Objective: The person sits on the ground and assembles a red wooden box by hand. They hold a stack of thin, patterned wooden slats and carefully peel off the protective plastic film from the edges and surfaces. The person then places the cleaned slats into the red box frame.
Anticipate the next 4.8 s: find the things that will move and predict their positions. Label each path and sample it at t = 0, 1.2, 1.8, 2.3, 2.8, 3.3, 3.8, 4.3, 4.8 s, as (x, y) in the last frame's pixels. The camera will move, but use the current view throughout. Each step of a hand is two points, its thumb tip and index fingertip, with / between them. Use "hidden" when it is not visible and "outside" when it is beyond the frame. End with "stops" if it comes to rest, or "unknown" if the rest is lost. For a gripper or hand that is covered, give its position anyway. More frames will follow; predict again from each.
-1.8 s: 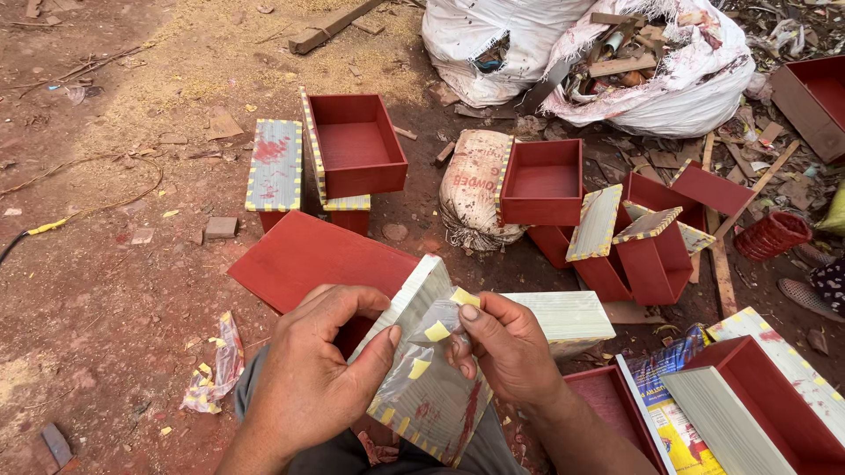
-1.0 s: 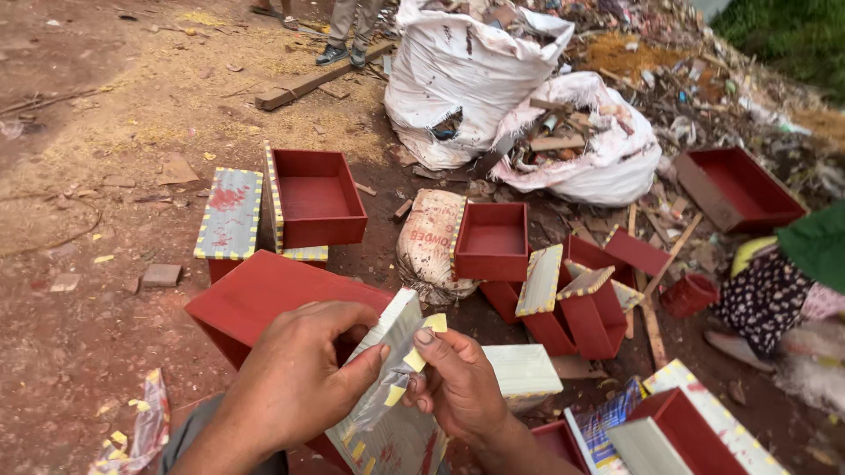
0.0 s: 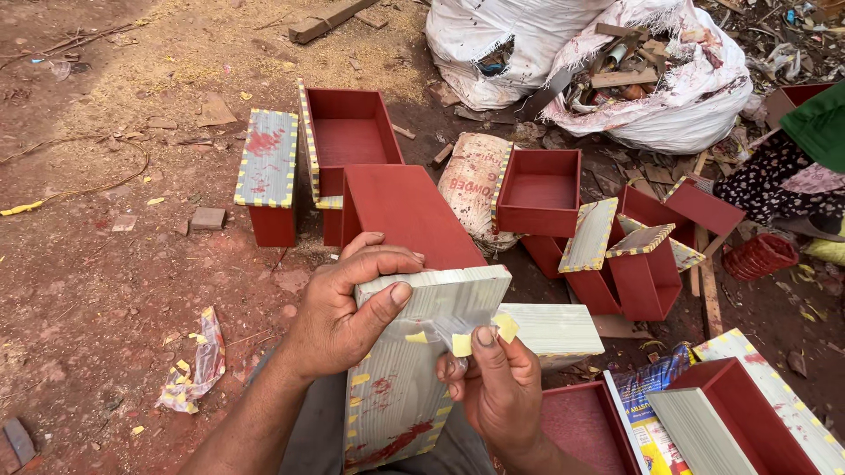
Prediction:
red drawer with pale wood-grain front: (409, 284) (415, 294) (416, 318) (438, 345) (369, 334) (324, 349) (297, 364) (299, 352) (304, 355)
clear plastic film with yellow tape: (422, 363) (427, 372) (427, 420) (446, 471) (385, 408) (349, 399) (324, 395) (318, 409) (325, 419)
left hand: (409, 288)/(417, 271) (398, 333)/(400, 329) (382, 440)/(386, 432) outside (358, 427)/(356, 419) (322, 410)/(317, 403) (296, 415)/(292, 406) (304, 436)/(301, 424) (307, 470)/(307, 452)
right hand: (491, 328)/(465, 340) (477, 350)/(456, 361) (462, 438)/(446, 446) outside (459, 415)/(498, 380) (377, 357)/(363, 346) (372, 399)/(358, 383) (357, 372)/(336, 363) (382, 399)/(356, 389)

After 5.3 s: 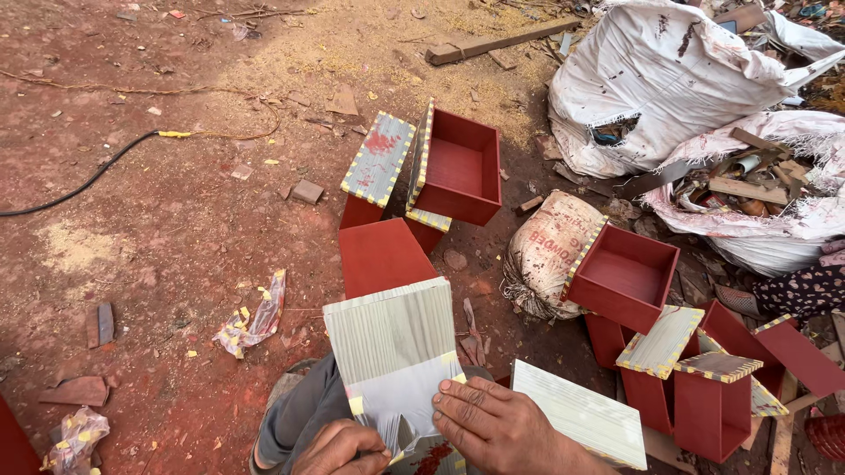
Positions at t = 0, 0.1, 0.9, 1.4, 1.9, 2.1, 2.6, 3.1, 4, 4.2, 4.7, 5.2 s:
red drawer with pale wood-grain front: (392, 336) (393, 338) (386, 328) (380, 355) (384, 331) (383, 333) (375, 327) (367, 319) (359, 325) (361, 326) (378, 320) (378, 323)
clear plastic film with yellow tape: (407, 402) (406, 404) (405, 392) (401, 422) (411, 418) (409, 421) (407, 417) (403, 416) (389, 416) (388, 422) (404, 437) (414, 447)
left hand: (385, 470)/(381, 461) (387, 464)/(380, 455) outside/(398, 469) outside outside/(388, 473) (337, 367)/(325, 344) (374, 404)/(353, 418) (368, 413)/(361, 448) (379, 446)/(366, 474) (321, 392)/(318, 387) (364, 308)/(327, 276) (359, 313)/(346, 301)
right hand: (453, 433)/(441, 415) (457, 439)/(445, 426) (441, 403)/(419, 413) (416, 461)/outside (424, 469)/outside (421, 471)/outside (416, 473)/outside (418, 471)/outside (391, 401)/(377, 405) (395, 403)/(382, 411) (414, 445)/(401, 456) (435, 474)/outside

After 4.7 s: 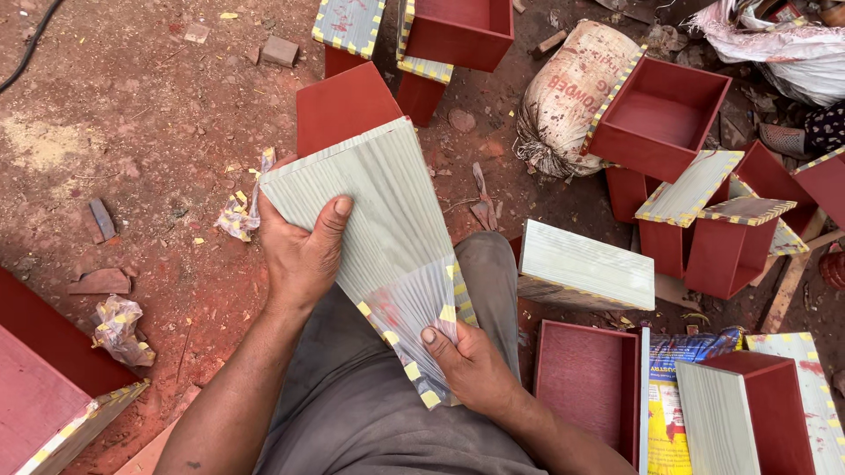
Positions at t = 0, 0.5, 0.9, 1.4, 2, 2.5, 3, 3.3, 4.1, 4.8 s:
red drawer with pale wood-grain front: (367, 211) (370, 214) (384, 195) (380, 200) (392, 199) (401, 200) (412, 190) (433, 184) (399, 196) (371, 207)
clear plastic film with yellow tape: (416, 323) (426, 332) (437, 334) (470, 361) (503, 423) (504, 434) (507, 399) (473, 362) (466, 357) (460, 353)
left hand: (346, 200)/(297, 164) (344, 204)/(330, 191) (380, 214)/(366, 204) (366, 191)/(356, 188) (373, 180)/(357, 174) (377, 158)/(364, 165) (400, 173)/(387, 175) (427, 177)/(405, 186) (514, 202)/(492, 197) (351, 199)/(342, 198)
right hand: (425, 332)/(413, 342) (448, 358)/(430, 366) (456, 359)/(435, 367) (521, 413)/(495, 414) outside outside (587, 397)/(586, 370) (470, 296)/(476, 305) (430, 301)/(429, 300) (450, 283)/(456, 295)

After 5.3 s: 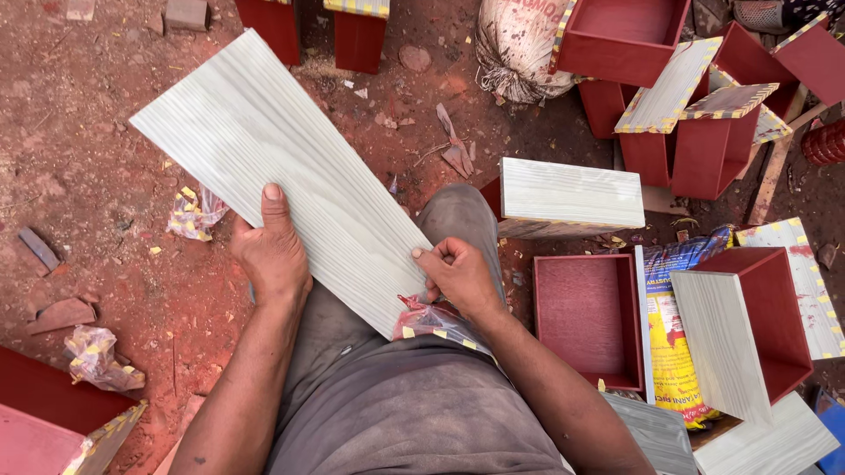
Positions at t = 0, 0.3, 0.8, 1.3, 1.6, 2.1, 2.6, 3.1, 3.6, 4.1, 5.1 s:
clear plastic film with yellow tape: (438, 326) (438, 323) (441, 328) (425, 321) (449, 337) (451, 337) (467, 342) (466, 335) (432, 325) (456, 331) (476, 327)
right hand: (419, 257)/(428, 266) (419, 257)/(426, 262) (422, 264)/(428, 263) (422, 265)/(419, 256) (433, 272)/(433, 268) (440, 279)/(430, 274) (442, 293)/(433, 274) (496, 326)/(480, 320) (431, 305)/(424, 297) (478, 332)/(461, 321) (406, 300)/(421, 313)

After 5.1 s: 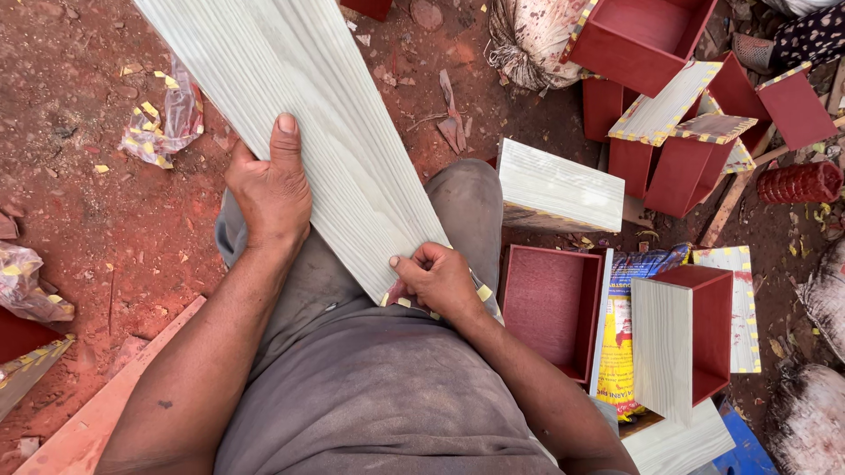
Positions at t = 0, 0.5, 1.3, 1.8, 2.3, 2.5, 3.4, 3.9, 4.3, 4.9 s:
clear plastic film with yellow tape: (462, 301) (464, 303) (416, 291) (475, 282) (480, 289) (480, 294) (488, 295) (479, 282) (478, 278) (449, 289)
left hand: (286, 124)/(283, 124) (288, 128)/(289, 130) (281, 119)/(283, 122) (285, 127)/(287, 129) (288, 129)/(291, 130) stops
right hand: (396, 265)/(409, 280) (398, 268)/(410, 283) (406, 263)/(411, 268) (401, 281)/(410, 272) (406, 274)/(421, 282) (409, 273)/(415, 278) (417, 269)/(420, 271) (416, 280)/(419, 280) (413, 277)/(415, 268) (451, 302)/(456, 298)

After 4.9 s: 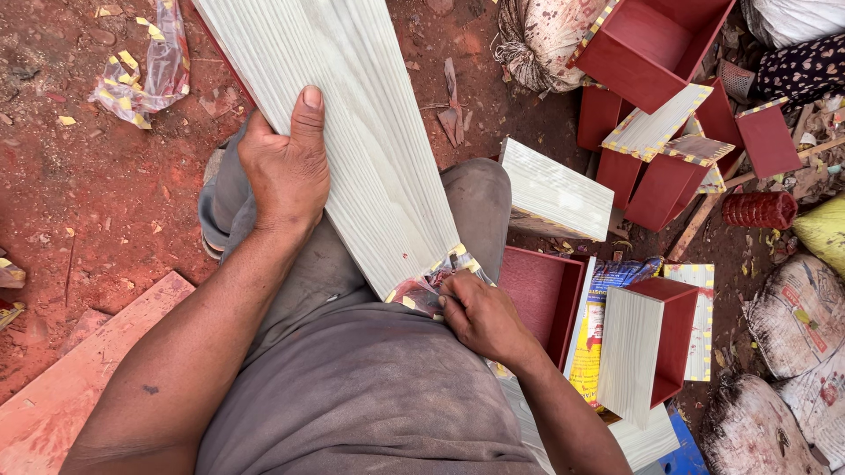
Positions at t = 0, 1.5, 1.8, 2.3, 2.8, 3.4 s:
red drawer with pale wood-grain front: (341, 103) (287, 93) (289, 97) (286, 94) (286, 97) (268, 99)
clear plastic film with yellow tape: (442, 288) (451, 260) (458, 261) (471, 270) (477, 276) (495, 342)
left hand: (311, 96)/(310, 103) (226, 74)/(239, 72) (223, 77)/(238, 78) (229, 74)/(234, 74) (228, 77)/(239, 80) (192, 60)/(220, 59)
right hand: (443, 301)/(448, 297) (415, 287)/(431, 298) (456, 288)/(467, 295) (474, 269)/(500, 224) (473, 240)/(472, 236) (485, 354)/(482, 358)

